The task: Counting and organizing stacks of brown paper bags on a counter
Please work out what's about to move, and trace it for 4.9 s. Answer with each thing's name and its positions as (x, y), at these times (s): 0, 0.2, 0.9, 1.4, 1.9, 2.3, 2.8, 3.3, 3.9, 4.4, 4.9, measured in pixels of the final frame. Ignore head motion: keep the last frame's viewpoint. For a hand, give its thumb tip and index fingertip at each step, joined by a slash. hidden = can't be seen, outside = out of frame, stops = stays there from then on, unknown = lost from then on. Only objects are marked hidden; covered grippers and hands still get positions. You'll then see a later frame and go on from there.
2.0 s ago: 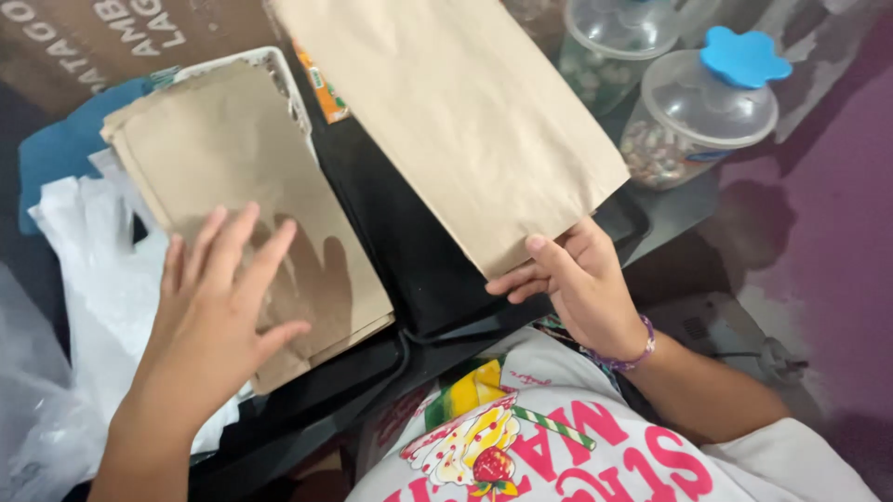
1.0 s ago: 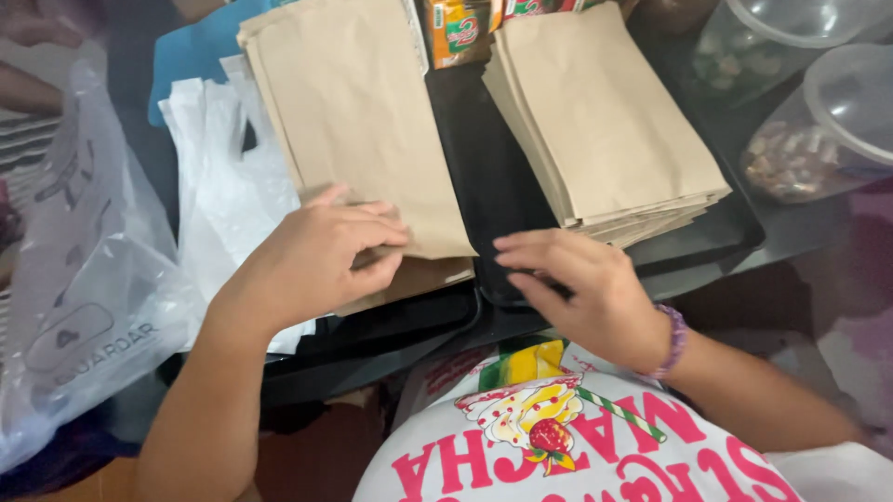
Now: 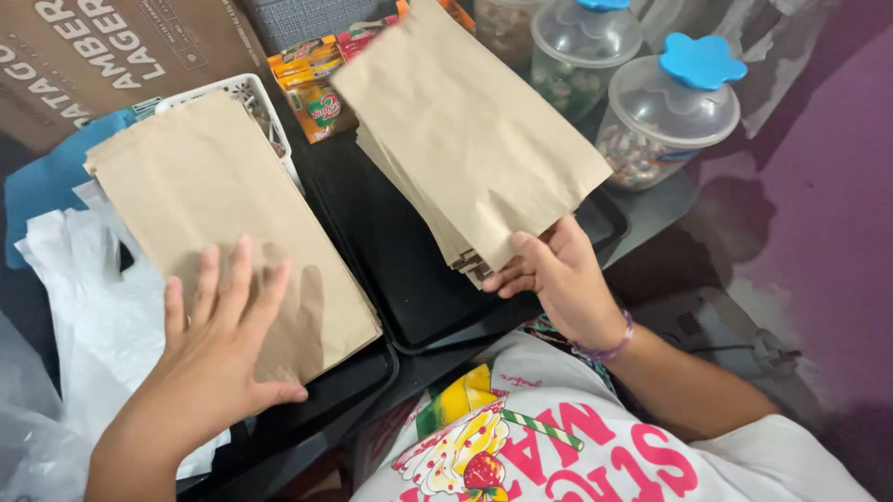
brown paper bag: (230, 230) (230, 230) (230, 230) (218, 218) (374, 153) (469, 156) stops
left hand: (301, 399)/(284, 267) (295, 404)/(292, 279) (279, 367)/(300, 343) (290, 346)/(271, 354) (266, 304)/(261, 276) (296, 403)/(310, 291) (297, 387)/(316, 296) (298, 379)/(306, 301) (299, 381)/(302, 303) (304, 382)/(304, 305) (300, 373)/(303, 303)
right hand: (516, 235)/(519, 225) (516, 230)/(529, 240) (518, 242)/(482, 249) (334, 331)/(320, 316) (456, 259)/(466, 245) (515, 233)/(499, 262) (525, 243)/(507, 239) (475, 335)/(444, 316) (395, 357)/(367, 345) (375, 373)/(331, 317) (376, 361)/(363, 341)

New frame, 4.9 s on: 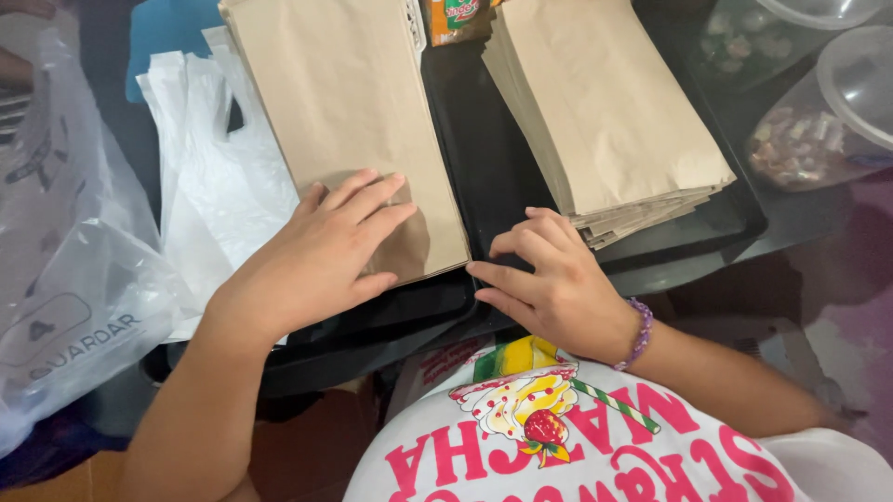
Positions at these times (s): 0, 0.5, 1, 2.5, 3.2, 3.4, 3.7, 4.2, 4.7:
brown paper bag: (349, 123) (343, 120) (336, 107) (682, 105) (618, 90) stops
brown paper bag: hidden hidden hidden (357, 104) (357, 104) (357, 104) (351, 106) (339, 110) (340, 110)
left hand: (390, 280)/(410, 210) (399, 299)/(408, 202) (396, 241)/(406, 228) (379, 301)/(430, 202) (391, 278)/(439, 214) (392, 274)/(438, 216) (373, 256)/(406, 250) (389, 263)/(402, 253) (389, 261)/(398, 254)
right hand: (478, 290)/(470, 266) (458, 325)/(450, 249) (451, 235)/(432, 242) (671, 186)/(697, 240) (659, 180)/(641, 216) (662, 182)/(626, 200) (604, 244)/(532, 230) (431, 229)/(436, 228) (429, 230)/(437, 226)

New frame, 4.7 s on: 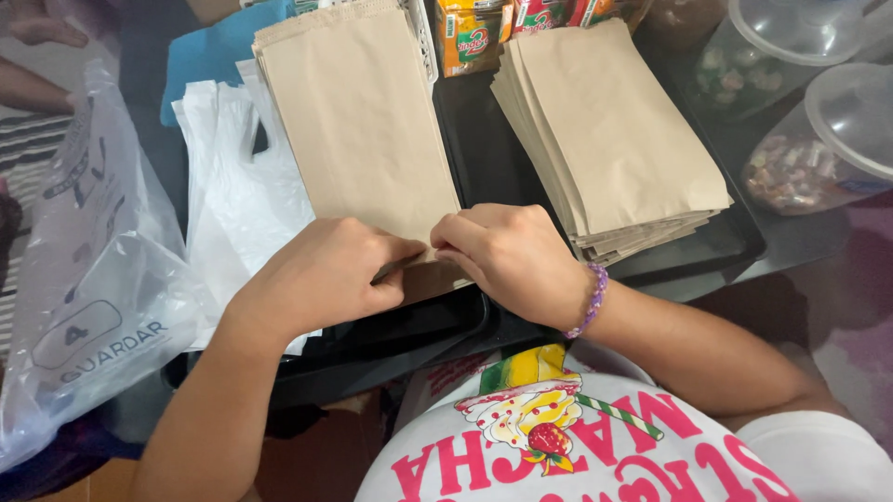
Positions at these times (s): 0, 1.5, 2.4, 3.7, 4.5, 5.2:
brown paper bag: (360, 139) (510, 142) (653, 122) (653, 122) (653, 122) hidden
brown paper bag: hidden (415, 142) (415, 142) (386, 135) (599, 67) (748, 91)
left hand: (402, 278)/(409, 272) (413, 223)/(351, 138) (403, 319)/(443, 238) (422, 272)/(440, 236) (389, 263)/(347, 227) (416, 303)/(458, 239)
right hand: (439, 250)/(446, 247) (539, 246)/(541, 251) (680, 207)/(629, 266) (469, 326)/(469, 254) (575, 208)/(612, 219) (685, 191)/(701, 230)

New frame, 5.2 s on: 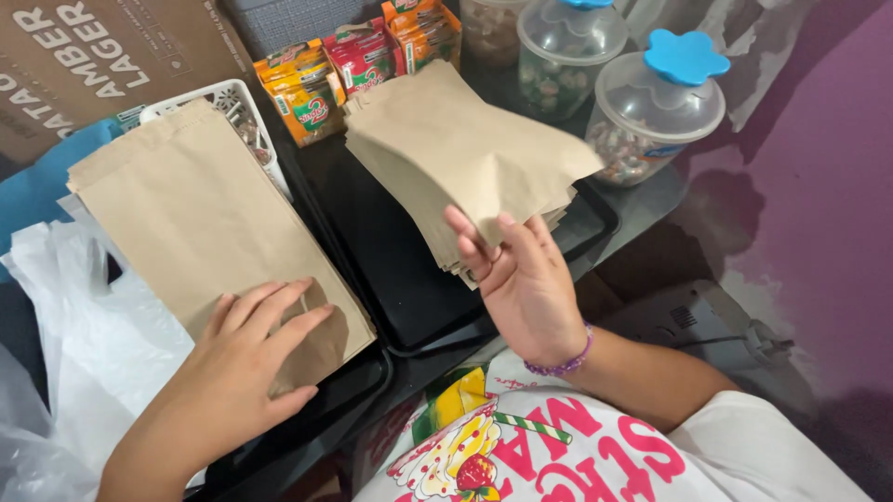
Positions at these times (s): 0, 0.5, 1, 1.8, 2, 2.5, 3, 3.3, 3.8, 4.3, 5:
brown paper bag: (472, 151) (449, 150) (434, 201) (434, 201) (434, 201) (434, 201) (434, 201) (434, 201) hidden hidden hidden
brown paper bag: (216, 244) (216, 244) (216, 244) (200, 260) (184, 261) (465, 116) (489, 140) (477, 144) (445, 166) (451, 159) (456, 161)
left hand: (308, 391)/(328, 317) (304, 398)/(324, 317) (294, 393)/(321, 316) (291, 394)/(314, 320) (310, 407)/(290, 291) (297, 336)/(273, 282) (305, 404)/(319, 312) (307, 404)/(321, 311) (308, 405)/(320, 312) (301, 414)/(319, 314) (339, 388)/(335, 285)
right hand: (499, 221)/(522, 250) (471, 228)/(449, 247) (394, 353)/(376, 345) (365, 372)/(350, 345) (354, 384)/(321, 339) (477, 287)/(517, 209) (500, 272)/(550, 210) (487, 280)/(539, 207) (447, 329)/(404, 281) (464, 298)/(445, 249) (517, 174)/(505, 113)

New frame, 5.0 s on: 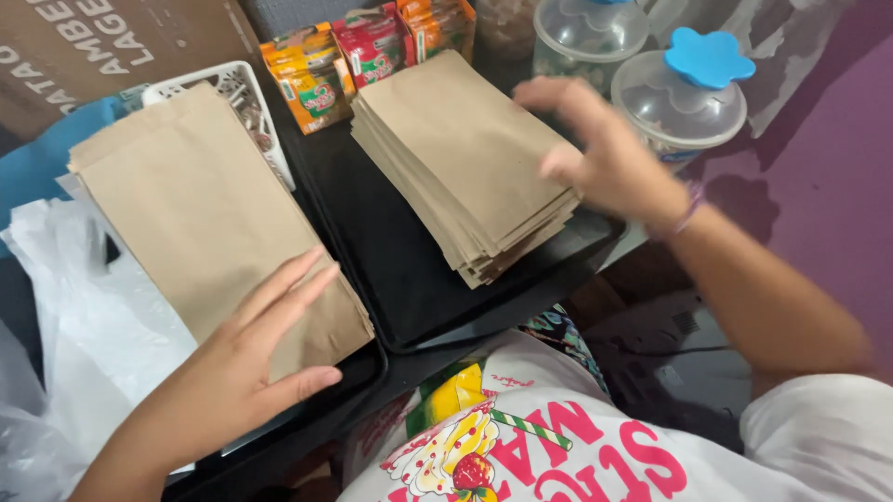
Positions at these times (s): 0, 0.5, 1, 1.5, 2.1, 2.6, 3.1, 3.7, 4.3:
brown paper bag: (467, 146) (479, 139) (460, 148) (448, 147) (450, 154) (450, 154) (450, 154) (450, 154) hidden
brown paper bag: (216, 230) (216, 230) (216, 230) (216, 230) (216, 230) (216, 230) (201, 230) (243, 207) (454, 153)
thick stack of brown paper bags: (465, 165) (474, 156) (459, 162) (449, 160) (441, 171) stops
left hand: (337, 373)/(337, 269) (466, 201)/(424, 215) (428, 199)/(423, 207) (458, 204)/(422, 212) (296, 385)/(279, 313) (337, 365)/(322, 299) (313, 338)/(312, 323) (252, 342)/(42, 382) (320, 385)/(323, 302)
right hand: (530, 162)/(522, 98) (628, 121)/(546, 141) (603, 138)/(519, 164) (521, 226)/(530, 146) (371, 368)/(351, 351) (364, 358)/(357, 348) (342, 350)/(341, 330) (414, 275)/(403, 288) (480, 238)/(451, 247)

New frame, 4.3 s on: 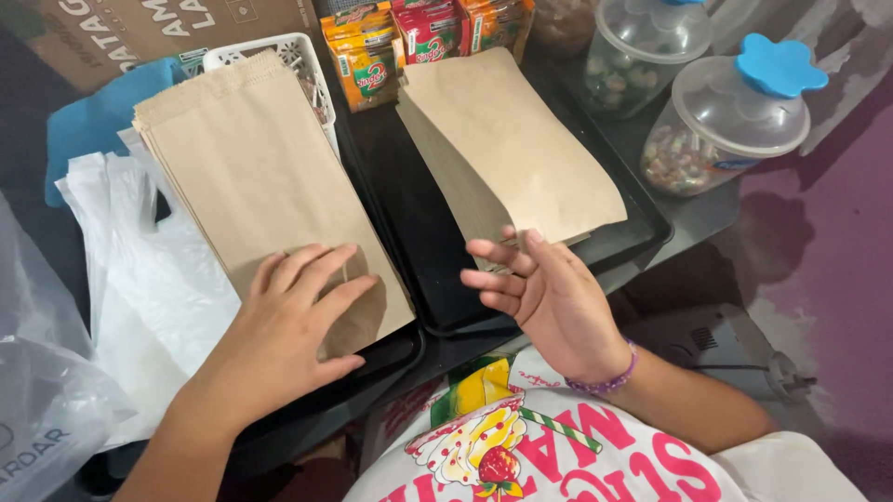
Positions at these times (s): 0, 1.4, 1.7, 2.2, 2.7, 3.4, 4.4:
thin stack of brown paper bags: (268, 206) (268, 206) (269, 195) (268, 195) (281, 202) (302, 211) (311, 199)
left hand: (356, 364)/(369, 282) (334, 351)/(365, 274) (356, 307)/(368, 280) (344, 288)/(343, 265) (388, 337)/(384, 255) (360, 285)/(343, 249) (343, 275)/(361, 245)
right hand: (532, 233)/(501, 239) (431, 321)/(421, 317) (431, 312)/(423, 301) (390, 390)/(392, 332) (386, 320)/(380, 273) (410, 241)/(389, 260) (408, 282)/(391, 274)

